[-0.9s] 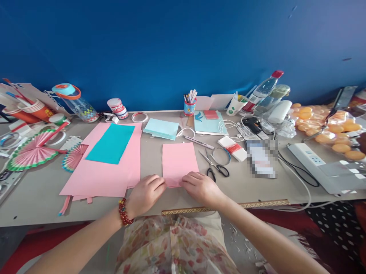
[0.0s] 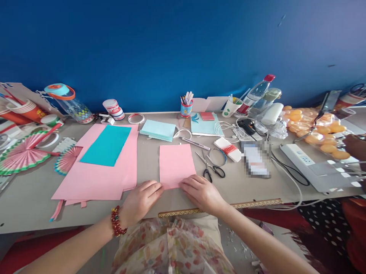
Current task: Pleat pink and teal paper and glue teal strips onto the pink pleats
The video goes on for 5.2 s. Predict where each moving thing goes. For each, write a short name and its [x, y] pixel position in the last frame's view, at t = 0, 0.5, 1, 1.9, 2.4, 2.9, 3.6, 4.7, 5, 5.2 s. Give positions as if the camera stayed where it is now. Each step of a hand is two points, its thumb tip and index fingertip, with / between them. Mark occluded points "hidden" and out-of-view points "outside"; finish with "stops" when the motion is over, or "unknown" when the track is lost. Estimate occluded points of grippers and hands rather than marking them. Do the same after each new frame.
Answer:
pink pleated paper with teal border: [177, 165] [177, 165] [182, 182] [181, 197] [183, 199] [183, 199] [184, 202] [171, 189] [167, 166] [169, 165]
left hand: [160, 194]/[166, 190] [163, 189]/[163, 193] [161, 173]/[163, 176] [160, 168]/[160, 170] [158, 174]/[161, 176] [160, 177]/[164, 175] [163, 174]/[164, 176] [156, 160]/[159, 163] [146, 161]/[154, 160] [147, 182]/[158, 181]
right hand: [185, 191]/[179, 187] [174, 188]/[177, 190] [189, 177]/[188, 182] [187, 168]/[185, 169] [191, 170]/[185, 170] [187, 174]/[184, 171] [179, 173]/[178, 172] [184, 163]/[183, 165] [189, 158]/[183, 159] [188, 177]/[183, 178]

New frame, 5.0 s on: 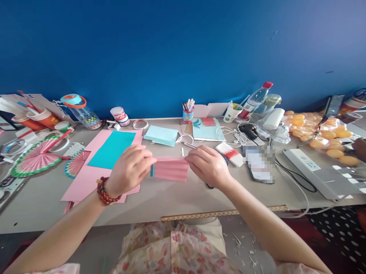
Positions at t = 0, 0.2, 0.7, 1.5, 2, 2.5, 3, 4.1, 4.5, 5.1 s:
pink pleated paper with teal border: [170, 170] [172, 169] [172, 179] [175, 174] [175, 174] [175, 174] [176, 174] [176, 197] [177, 198] [180, 199]
left hand: [150, 165]/[157, 164] [151, 185]/[161, 185] [156, 205]/[160, 205] [160, 189]/[159, 193] [157, 187]/[156, 190] [154, 211]/[159, 192] [157, 192]/[159, 191] [159, 172]/[159, 172] [158, 173]/[159, 176] [156, 181]/[159, 182]
right hand: [191, 162]/[185, 164] [190, 181]/[185, 182] [189, 199]/[185, 200] [187, 191]/[186, 193] [187, 190]/[186, 193] [189, 191]/[186, 194] [174, 194]/[173, 195] [187, 173]/[187, 174] [187, 174]/[186, 176] [191, 179]/[185, 177]

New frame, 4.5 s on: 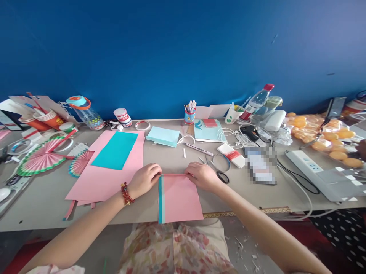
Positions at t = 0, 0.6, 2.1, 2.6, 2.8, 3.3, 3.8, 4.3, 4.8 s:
pink pleated paper with teal border: [179, 198] [181, 199] [186, 201] [175, 196] [176, 177] [171, 176] [173, 174] [174, 173] [173, 170]
left hand: [160, 173]/[161, 176] [158, 181]/[161, 182] [170, 180]/[170, 181] [162, 173]/[161, 174] [159, 164]/[161, 164] [154, 194]/[156, 196] [161, 192]/[160, 194] [158, 184]/[159, 186] [167, 187]/[164, 185]
right hand: [189, 174]/[187, 176] [193, 179]/[186, 177] [180, 179]/[181, 182] [186, 173]/[187, 177] [193, 165]/[188, 165] [188, 194]/[181, 191] [178, 192]/[178, 194] [180, 187]/[177, 190] [175, 189]/[174, 189]

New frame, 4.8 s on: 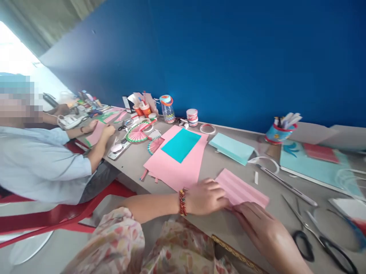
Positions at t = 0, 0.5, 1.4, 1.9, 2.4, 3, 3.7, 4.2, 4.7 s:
pink pleated paper with teal border: [240, 193] [242, 181] [253, 188] [244, 189] [245, 186] [245, 186] [243, 187] stops
left hand: [226, 207]/[221, 201] [227, 181]/[224, 181] [228, 170]/[228, 172] [226, 169]/[223, 169] [225, 167]/[218, 170] stops

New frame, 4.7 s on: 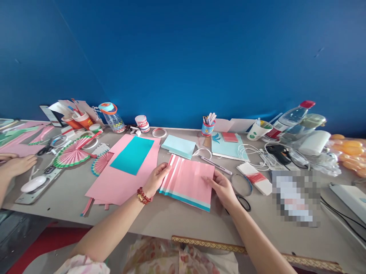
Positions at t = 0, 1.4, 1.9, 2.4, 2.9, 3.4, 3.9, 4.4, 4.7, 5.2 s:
pink pleated paper with teal border: [188, 181] [183, 182] [185, 184] [186, 183] [188, 184] [191, 179] [190, 189] [181, 187] [181, 181] [180, 175]
left hand: [171, 166]/[168, 173] [169, 166]/[169, 174] [180, 178]/[177, 176] [175, 171]/[178, 172] [174, 169]/[173, 169] [163, 161]/[161, 169] [166, 181]/[173, 174] [162, 187]/[171, 176] [169, 198]/[174, 179] [153, 183]/[157, 170]
right hand: [205, 177]/[202, 169] [204, 178]/[200, 170] [201, 178]/[199, 172] [196, 183]/[196, 179] [199, 183]/[199, 180] [205, 178]/[205, 168] [205, 184]/[202, 171] [211, 187]/[201, 175] [188, 200]/[186, 182] [188, 201]/[186, 182]

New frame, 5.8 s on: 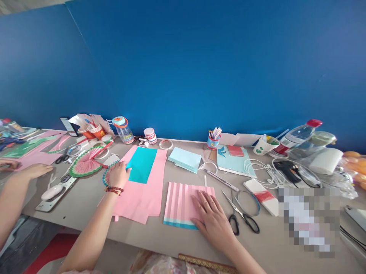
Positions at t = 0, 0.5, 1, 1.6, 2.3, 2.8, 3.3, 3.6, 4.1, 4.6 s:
teal paper sheet: [141, 164] [136, 162] [190, 178] [197, 222] [195, 224] [195, 217] stops
left hand: [130, 167]/[128, 163] [120, 165]/[120, 163] [164, 205]/[173, 203] [174, 240]/[181, 236] [167, 239]/[173, 238] [169, 229]/[170, 234] [172, 228]/[169, 232] [171, 227]/[168, 231] [170, 227]/[166, 230] [170, 227]/[165, 229]
right hand: [194, 217]/[193, 197] [188, 204]/[189, 187] [212, 202]/[227, 188] [230, 248]/[219, 239] [224, 255]/[218, 255] [220, 246]/[218, 247] [194, 238]/[198, 241] [190, 233]/[194, 236] stops

